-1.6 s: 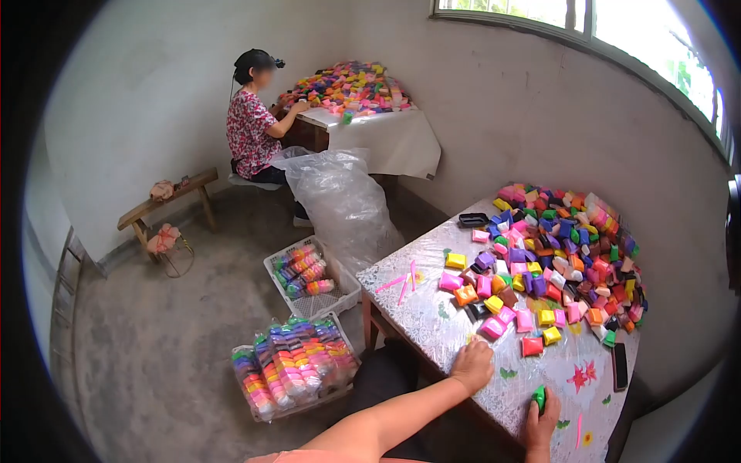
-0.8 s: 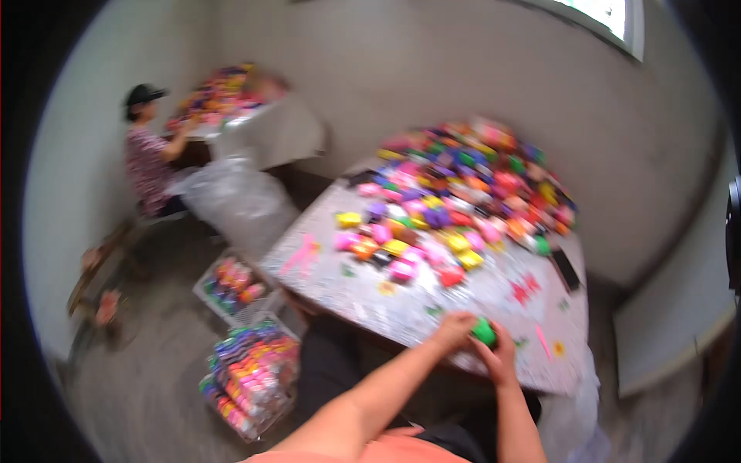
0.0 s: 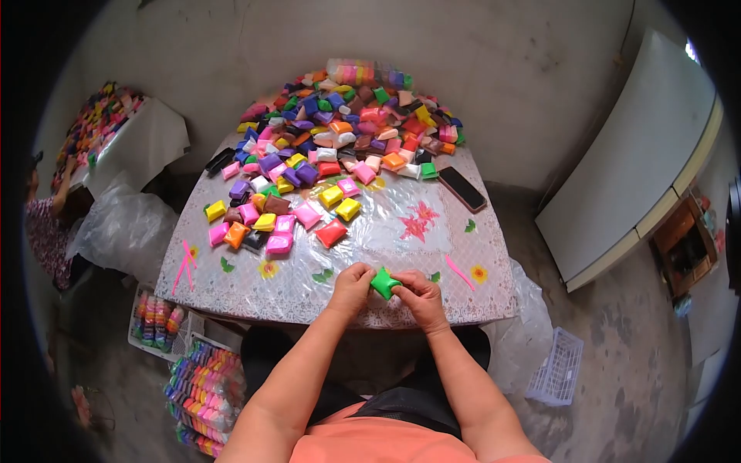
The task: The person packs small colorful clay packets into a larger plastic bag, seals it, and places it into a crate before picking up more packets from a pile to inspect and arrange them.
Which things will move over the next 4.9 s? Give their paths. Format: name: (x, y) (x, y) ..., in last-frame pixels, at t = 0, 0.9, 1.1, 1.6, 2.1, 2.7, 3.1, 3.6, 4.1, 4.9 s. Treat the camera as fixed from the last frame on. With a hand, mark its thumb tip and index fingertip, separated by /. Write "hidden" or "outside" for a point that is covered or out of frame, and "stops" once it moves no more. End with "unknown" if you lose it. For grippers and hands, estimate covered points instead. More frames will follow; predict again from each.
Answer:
green clay packet: (384, 282) (383, 275) (387, 276) (385, 275) (390, 277) (424, 273) (440, 264) (441, 271) (420, 283) (401, 287)
left hand: (375, 270)/(377, 278) (370, 269)/(371, 273) (375, 277)/(379, 278) (373, 278)/(377, 280) (375, 266)/(381, 263) (387, 277)/(390, 269) (386, 285)/(387, 281) (382, 283)/(384, 280) (388, 286)/(388, 268) (388, 291)/(388, 289)
right hand: (393, 290)/(392, 277) (384, 295)/(396, 277) (389, 292)/(397, 279) (389, 293)/(396, 289) (422, 275)/(424, 275) (413, 279)/(425, 254) (425, 268)/(434, 253) (436, 260)/(441, 253) (424, 264)/(422, 257) (414, 272)/(413, 265)

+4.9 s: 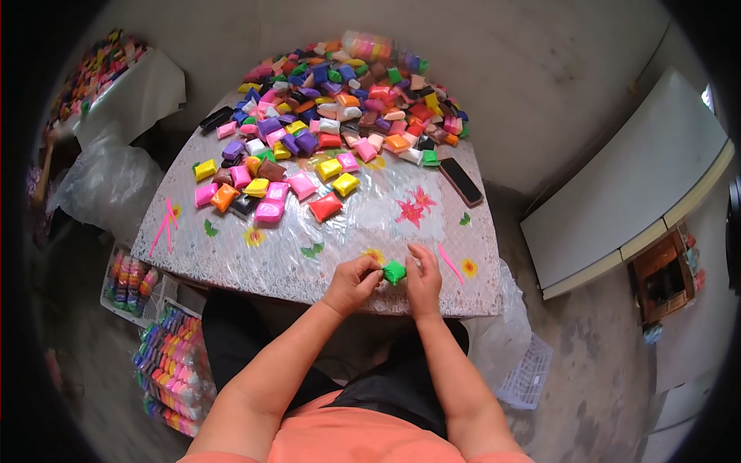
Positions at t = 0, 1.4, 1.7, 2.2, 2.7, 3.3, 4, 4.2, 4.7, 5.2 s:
green clay packet: (394, 272) (383, 267) (390, 273) (392, 274) (428, 257) stops
left hand: (380, 275)/(380, 272) (377, 280)/(377, 275) (373, 275)/(374, 272) (373, 269)/(373, 269) (371, 270)/(371, 269) (374, 272)/(372, 270) (375, 270)/(374, 268) (374, 272)/(372, 269) (375, 274)/(374, 271) (336, 248)/(338, 243)
right hand: (409, 258)/(409, 251) (396, 280)/(399, 275) (410, 263)/(407, 253) (391, 279)/(393, 249) (423, 265)/(429, 230) (418, 264)/(439, 229) (420, 257)/(436, 234) (420, 260)/(441, 234) stops

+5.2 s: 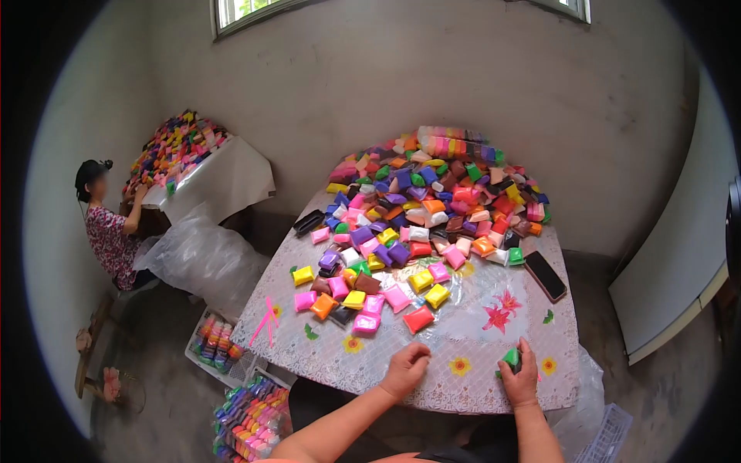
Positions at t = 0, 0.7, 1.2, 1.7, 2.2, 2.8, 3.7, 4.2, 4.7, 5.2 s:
blue clay packet: hidden hidden (335, 197) (335, 197) (335, 197) (340, 199) (352, 223) (392, 284) (443, 357) (449, 362)
left hand: (426, 359)/(428, 355) (410, 246)/(399, 225) (384, 227)/(380, 221) (332, 228)/(327, 220) (339, 230)/(333, 220) (338, 196)/(331, 193) (353, 230)/(348, 217) (367, 259)/(359, 252) (363, 280)/(360, 267) (452, 372)/(456, 347)

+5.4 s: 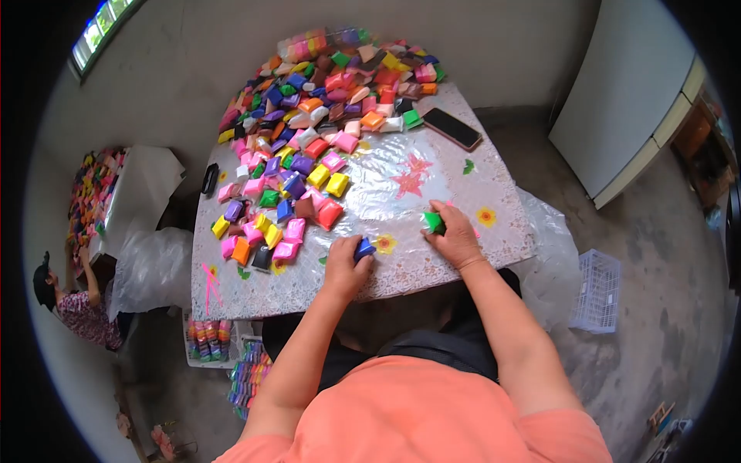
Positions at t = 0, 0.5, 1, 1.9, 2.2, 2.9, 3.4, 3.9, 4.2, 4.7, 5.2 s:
blue clay packet: (364, 249) (358, 259) (368, 260) (368, 261) (364, 258) (379, 302) (384, 297) (390, 313) (396, 321) (398, 320) (390, 303)
left hand: (367, 260)/(358, 238) (367, 263)/(359, 249) (374, 267)/(366, 250) (369, 269)/(362, 251) (368, 264)/(357, 248) (357, 288)/(384, 294) (365, 305)/(370, 306) (362, 320)/(364, 324) (367, 324)/(368, 325) (374, 321)/(374, 324) (372, 312)/(373, 306)
right hand: (426, 233)/(433, 203) (429, 221)/(437, 203) (428, 221)/(437, 200) (429, 218)/(440, 193) (441, 230)/(453, 203) (390, 305)/(387, 296) (398, 295)/(400, 293) (431, 293)/(429, 297) (409, 303)/(403, 294) (414, 292)/(413, 296) (411, 309)/(411, 299)

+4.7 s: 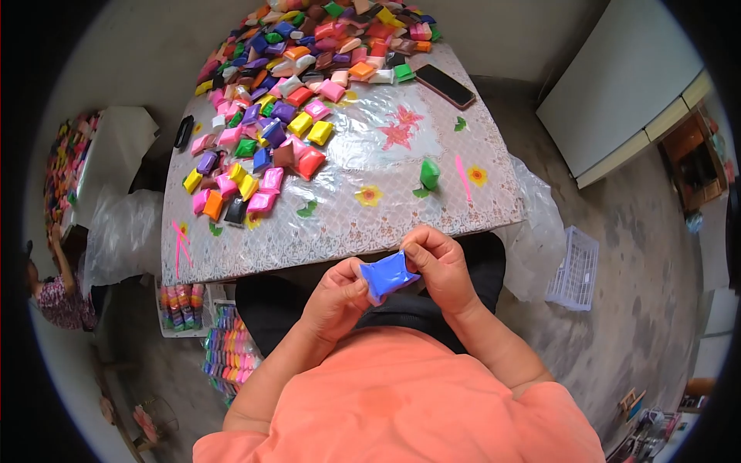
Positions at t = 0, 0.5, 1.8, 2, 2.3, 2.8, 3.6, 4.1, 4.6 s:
blue clay packet: (389, 275) (381, 257) (420, 180) stops
purple clay packet: (284, 112) (284, 112) (284, 112) (284, 112) (284, 112) (284, 112) (284, 112) (284, 112) (304, 150)
left hand: (364, 277)/(363, 280) (361, 267)/(362, 260) (419, 174)/(414, 176) (415, 171)/(411, 174) (414, 168)/(410, 174) (375, 204)/(372, 205) (274, 141)/(267, 134) (249, 117)/(246, 111) (290, 112)/(284, 101)
right hand: (409, 244)/(407, 248) (404, 263)/(405, 252) (437, 185)/(441, 154) (437, 186)/(440, 154) (437, 189)/(440, 155) (443, 191)/(442, 159) (383, 236)/(375, 232) stops

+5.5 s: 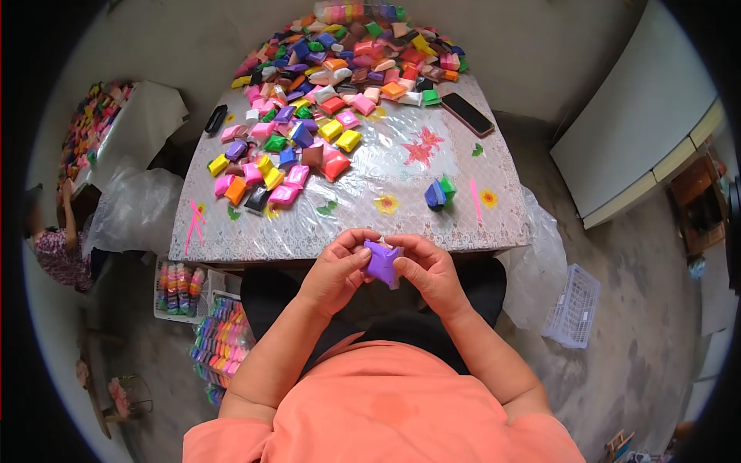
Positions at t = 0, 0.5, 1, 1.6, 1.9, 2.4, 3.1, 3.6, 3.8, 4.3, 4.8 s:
purple clay packet: (382, 262) (377, 285) (362, 265) (369, 276) (378, 276) (380, 256) (381, 250) (394, 205) (405, 195) (416, 197) (418, 198)
left hand: (369, 250)/(373, 234) (378, 294)/(381, 268) (349, 256)/(349, 250) (345, 270)/(343, 275) (350, 273)/(348, 280) (359, 261)/(365, 266) (365, 255)/(369, 257) (392, 201)/(388, 208) (410, 186)/(405, 192) (426, 191)/(422, 198) (428, 181)/(420, 196)
right hand: (399, 259)/(387, 243) (384, 266)/(378, 251) (371, 289)/(373, 262) (384, 278)/(388, 273) (399, 259)/(396, 257) (387, 274)/(392, 244) (400, 262)/(404, 256) (457, 221)/(458, 217) stops

